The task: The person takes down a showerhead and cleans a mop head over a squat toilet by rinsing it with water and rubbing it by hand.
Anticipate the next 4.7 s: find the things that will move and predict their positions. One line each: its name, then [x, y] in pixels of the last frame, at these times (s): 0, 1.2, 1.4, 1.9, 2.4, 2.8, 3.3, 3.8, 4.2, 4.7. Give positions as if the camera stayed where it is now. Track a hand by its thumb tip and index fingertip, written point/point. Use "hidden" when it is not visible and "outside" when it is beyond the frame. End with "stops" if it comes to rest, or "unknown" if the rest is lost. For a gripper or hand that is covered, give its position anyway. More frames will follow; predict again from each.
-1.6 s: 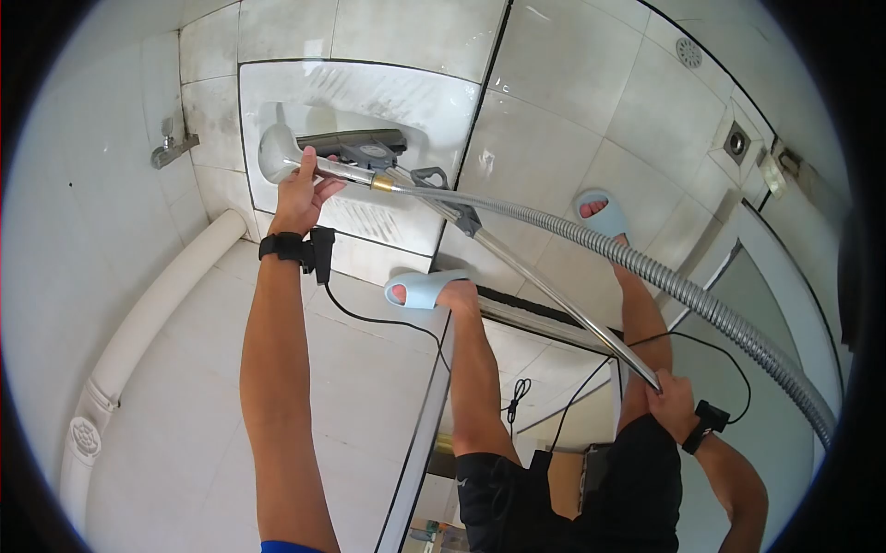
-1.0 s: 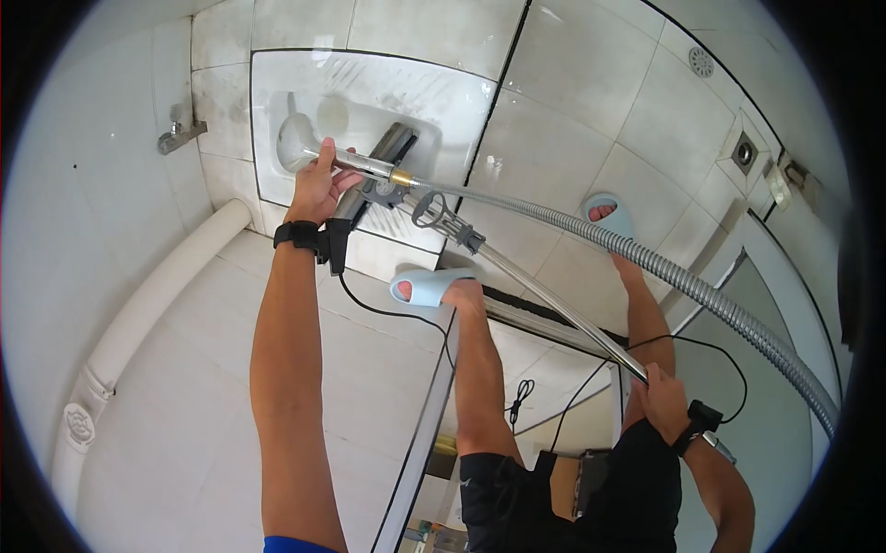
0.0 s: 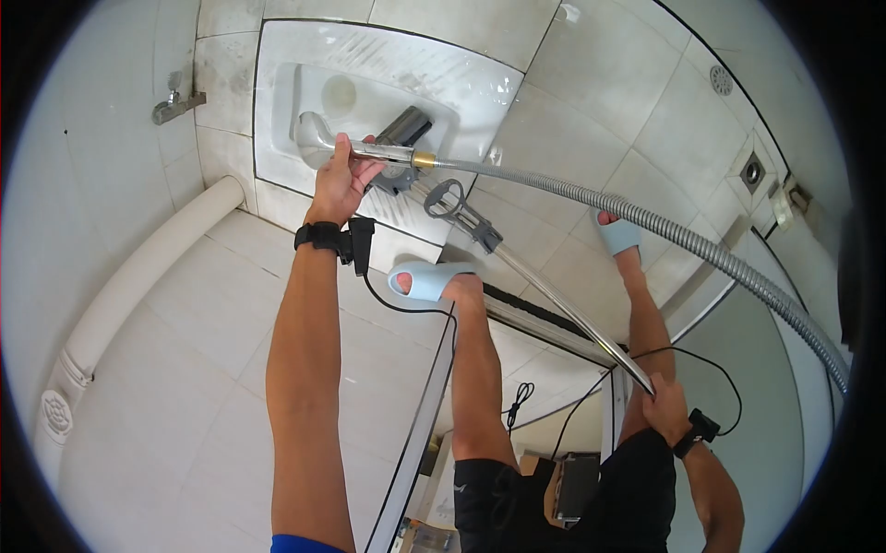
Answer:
chrome handheld showerhead: [330, 144] [329, 131] [326, 131] [266, 181] [277, 262] [317, 285] [332, 282] [328, 276] [309, 260] [328, 242]
grey sponge mop with metal pole: [485, 236] [475, 245] [473, 246] [489, 222] [509, 193] [493, 186] [502, 173] [510, 154] [544, 197] [542, 225]
left hand: [340, 134]/[363, 142] [347, 117]/[364, 134] [344, 116]/[362, 133] [279, 169]/[310, 169] [288, 261]/[311, 250] [325, 286]/[343, 278] [335, 271]/[348, 269] [345, 268]/[343, 261] [330, 256]/[330, 249] [351, 241]/[353, 233]
right hand: [648, 391]/[651, 386] [648, 411]/[651, 402] [645, 410]/[649, 402] [641, 406]/[651, 405] [644, 398]/[653, 396] [608, 393]/[629, 398] [621, 408]/[651, 431] [659, 358]/[686, 376] [662, 346]/[677, 356] [649, 345]/[663, 349]

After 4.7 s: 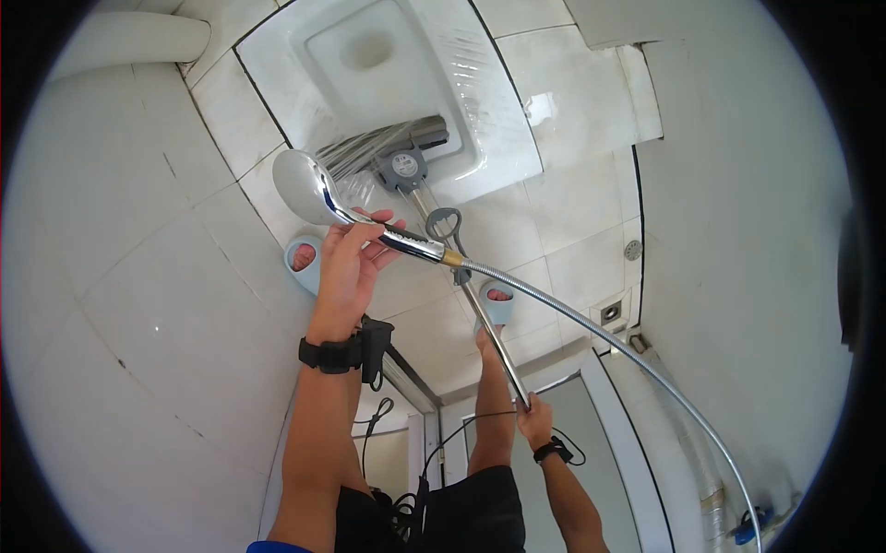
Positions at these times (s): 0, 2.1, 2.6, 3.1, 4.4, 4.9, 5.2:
chrome handheld showerhead: [331, 203] hidden [419, 50] [348, 119] [295, 220] [234, 165] [190, 154]
grey sponge mop with metal pole: [461, 274] hidden [508, 229] [522, 225] [499, 232] [483, 237] [474, 238]

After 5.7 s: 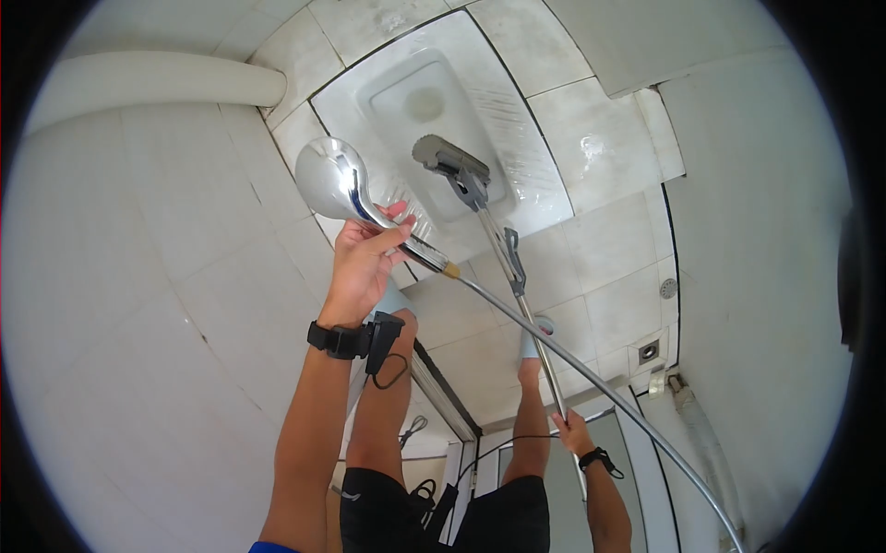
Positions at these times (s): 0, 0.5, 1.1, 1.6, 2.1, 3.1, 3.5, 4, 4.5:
chrome handheld showerhead: [353, 198] [359, 205] [350, 206] [356, 206] [354, 207] [444, 178] [486, 176] [500, 160] [500, 165]
grey sponge mop with metal pole: [516, 282] [496, 292] [487, 291] stops
left hand: [403, 227]/[388, 211] [393, 226]/[384, 212] [375, 220]/[368, 209] [374, 218]/[369, 208] [379, 218]/[374, 208] [473, 218]/[469, 203] [387, 186]/[387, 189] [417, 169]/[412, 162] [429, 167]/[419, 166]
right hand: [554, 414]/[560, 420] [543, 415]/[552, 420] [532, 421]/[541, 420] [530, 422]/[538, 424] [525, 412]/[533, 402] [457, 221]/[466, 198] [492, 210]/[504, 216] [508, 196]/[520, 202] [508, 203]/[518, 209]

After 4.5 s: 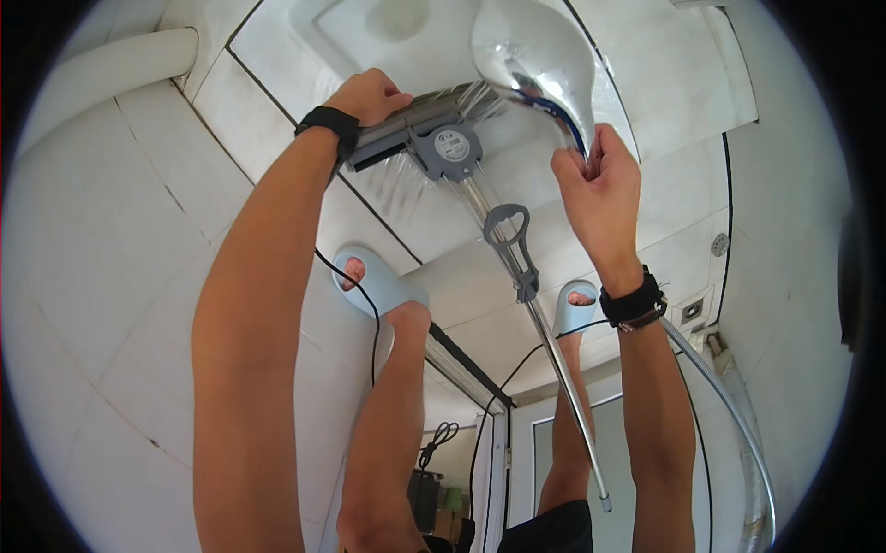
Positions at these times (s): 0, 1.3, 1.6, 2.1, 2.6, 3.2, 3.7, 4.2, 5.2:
chrome handheld showerhead: [547, 83] [550, 63] [543, 3] outside outside [469, 71] [323, 143] [301, 203] [343, 283]
grey sponge mop with metal pole: [526, 286] [526, 286] [526, 286] [526, 286] [526, 286] [526, 286] [528, 285] [517, 262] [554, 339]
left hand: [410, 98]/[395, 100] [417, 46]/[417, 58] outside/[398, 19] outside outside [490, 173]/[497, 130] [396, 135]/[418, 131] [348, 190]/[371, 180] [377, 281]/[391, 268]
right hand: [568, 155]/[586, 165] [570, 141]/[590, 149] [561, 95]/[590, 109] [526, 34]/[564, 44] [509, 42]/[543, 35] [541, 171]/[565, 121] [584, 462]/[587, 458] [596, 465]/[605, 451] [703, 515]/[706, 509]

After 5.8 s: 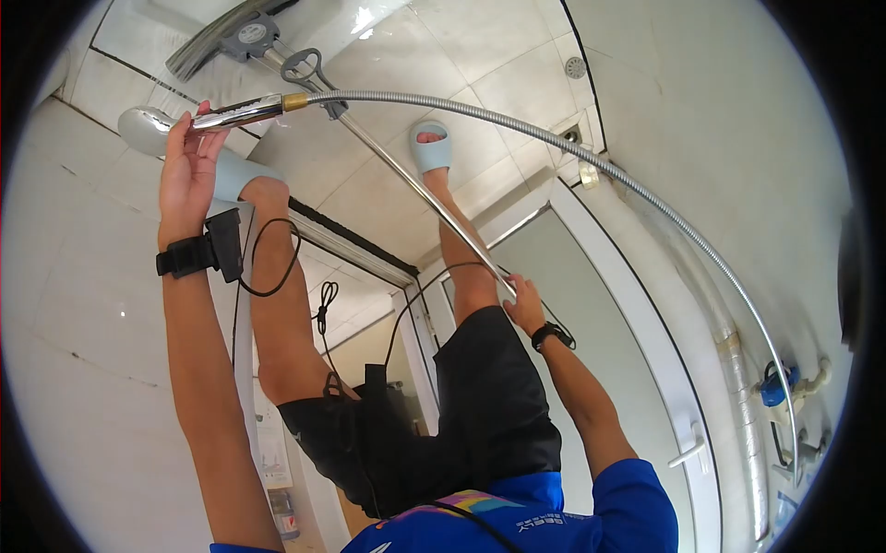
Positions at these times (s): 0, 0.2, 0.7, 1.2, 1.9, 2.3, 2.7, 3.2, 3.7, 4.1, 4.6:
chrome handheld showerhead: [169, 130] [166, 129] [138, 139] [131, 164] [113, 168] [155, 161] [233, 127] [266, 127] [258, 129] [259, 128] [263, 135]
grey sponge mop with metal pole: [339, 111] [335, 110] [154, 230] [176, 197] [263, 49] [378, 38] [415, 25] [440, 19] outside outside outside
left hand: [184, 112]/[202, 101] [181, 115]/[197, 108] [153, 126]/[167, 121] [135, 148]/[146, 141] [117, 158]/[129, 143] [161, 146]/[167, 150] [240, 109]/[241, 116] [272, 108]/[276, 115] [256, 113]/[264, 105] stops
right hand: [508, 297]/[511, 281] [512, 302]/[519, 290] [542, 434]/[555, 398] outside unknown

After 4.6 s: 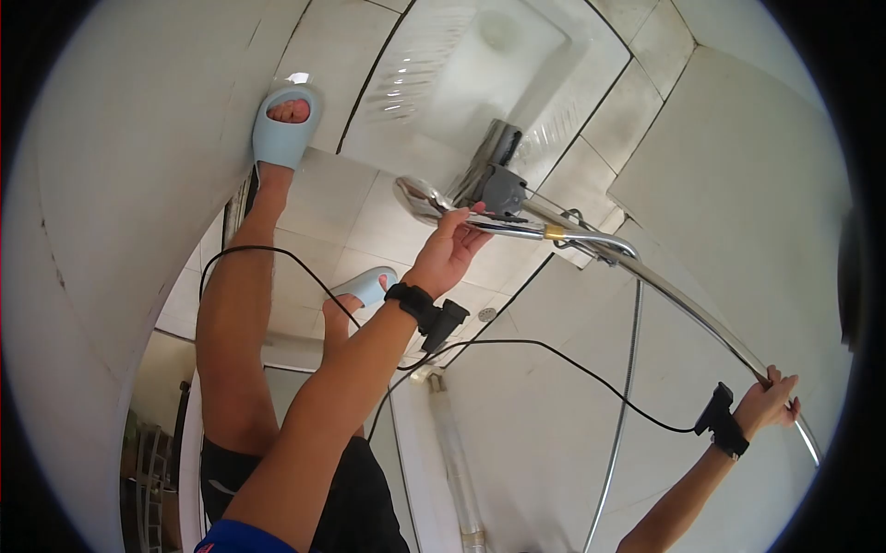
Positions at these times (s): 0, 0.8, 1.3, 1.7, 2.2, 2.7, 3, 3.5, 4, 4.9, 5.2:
chrome handheld showerhead: [438, 210] [439, 209] [433, 215] [438, 204] [450, 182] [452, 170] [464, 153] [469, 143] [474, 133] [482, 152] [489, 149]
grey sponge mop with metal pole: [605, 249] [597, 236] [587, 265] [583, 276] [582, 280] [580, 311] [584, 309] [585, 308] [580, 297] [566, 277] [549, 299]
left hand: [463, 209]/[474, 207] [462, 204]/[470, 202] [455, 211]/[460, 212] [458, 202]/[461, 205] [468, 180]/[470, 185] [469, 176]/[473, 181] [485, 158]/[487, 164] [494, 151]/[495, 157] [499, 143]/[499, 149] [505, 175]/[503, 176] [512, 174]/[508, 173]
right hand: [794, 375]/[787, 393] [789, 361]/[796, 383] [734, 398]/[734, 403] [716, 413]/[713, 416] [713, 417]/[713, 419] [675, 431]/[675, 433] [685, 427]/[686, 428] [692, 428]/[693, 429] [703, 429]/[702, 430] [639, 468]/[646, 472] [573, 492]/[589, 494]

